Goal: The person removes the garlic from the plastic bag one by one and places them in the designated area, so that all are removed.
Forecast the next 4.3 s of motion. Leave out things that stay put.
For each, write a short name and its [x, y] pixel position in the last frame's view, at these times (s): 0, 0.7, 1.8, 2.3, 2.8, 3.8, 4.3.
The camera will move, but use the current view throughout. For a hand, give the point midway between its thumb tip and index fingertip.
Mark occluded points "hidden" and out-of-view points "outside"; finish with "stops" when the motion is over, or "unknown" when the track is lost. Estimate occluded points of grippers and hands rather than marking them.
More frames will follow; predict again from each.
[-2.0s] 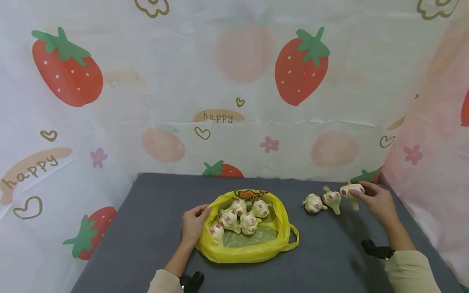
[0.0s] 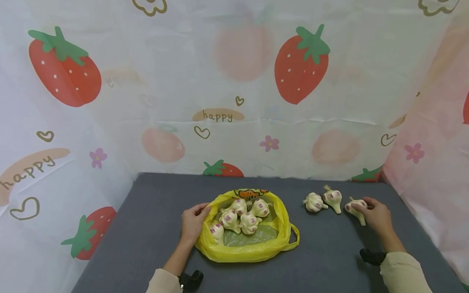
right hand: [347, 197] [348, 194] [346, 192] [341, 187] [327, 182] [290, 184] [273, 193]

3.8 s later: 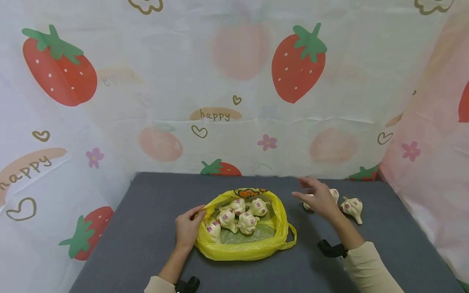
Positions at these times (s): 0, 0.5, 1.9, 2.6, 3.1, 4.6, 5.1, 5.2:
white garlic bulb with purple marks: [247, 223] [247, 223] [247, 223] [247, 223] [247, 226] [249, 223] [255, 212] [255, 211]
right hand: [288, 183] [270, 192] [247, 209] [241, 215] [240, 220] [243, 217] [249, 206] [250, 205]

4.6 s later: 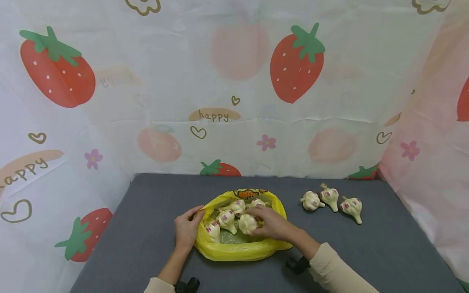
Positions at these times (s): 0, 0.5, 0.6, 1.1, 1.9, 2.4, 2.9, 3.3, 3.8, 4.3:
white garlic bulb with purple marks: [248, 224] [254, 213] [255, 211] [260, 205] [270, 199] [276, 197] [285, 196] [292, 196] [299, 197] [309, 199]
right hand: [242, 218] [248, 207] [249, 205] [255, 199] [264, 194] [269, 192] [277, 191] [283, 191] [290, 191] [299, 193]

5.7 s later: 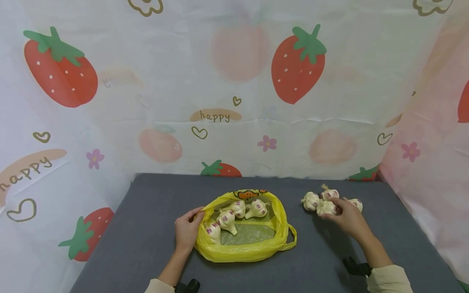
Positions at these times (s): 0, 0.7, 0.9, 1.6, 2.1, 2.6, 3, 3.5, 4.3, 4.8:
right hand: [315, 203] [314, 203] [314, 203] [315, 204] [310, 197] [288, 191] [272, 191] [258, 195] [249, 200] [252, 204]

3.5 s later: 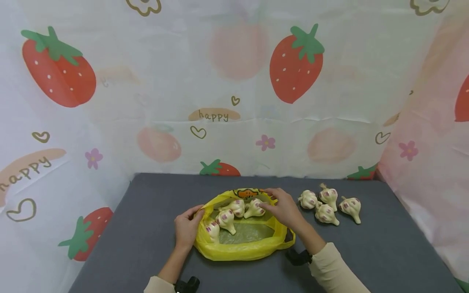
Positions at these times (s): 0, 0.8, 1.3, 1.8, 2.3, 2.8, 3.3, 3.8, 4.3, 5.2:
white garlic bulb with purple marks: [256, 208] [254, 208] [253, 210] [254, 211] [255, 213] [254, 213] [255, 211] [259, 205] [267, 201] [285, 192]
right hand: [256, 194] [248, 199] [251, 203] [249, 204] [250, 205] [247, 204] [247, 202] [253, 198] [261, 195] [279, 187]

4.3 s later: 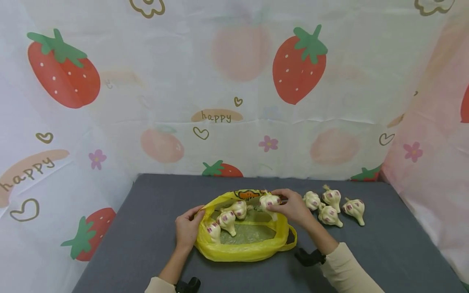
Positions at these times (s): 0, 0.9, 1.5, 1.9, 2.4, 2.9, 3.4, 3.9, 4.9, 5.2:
white garlic bulb with purple marks: [270, 203] [288, 194] [299, 189] [307, 186] [315, 184] [324, 182] [334, 180] [347, 180] [366, 188] [369, 190]
right hand: [264, 196] [281, 188] [291, 183] [298, 180] [306, 177] [314, 175] [324, 173] [335, 173] [354, 180] [357, 182]

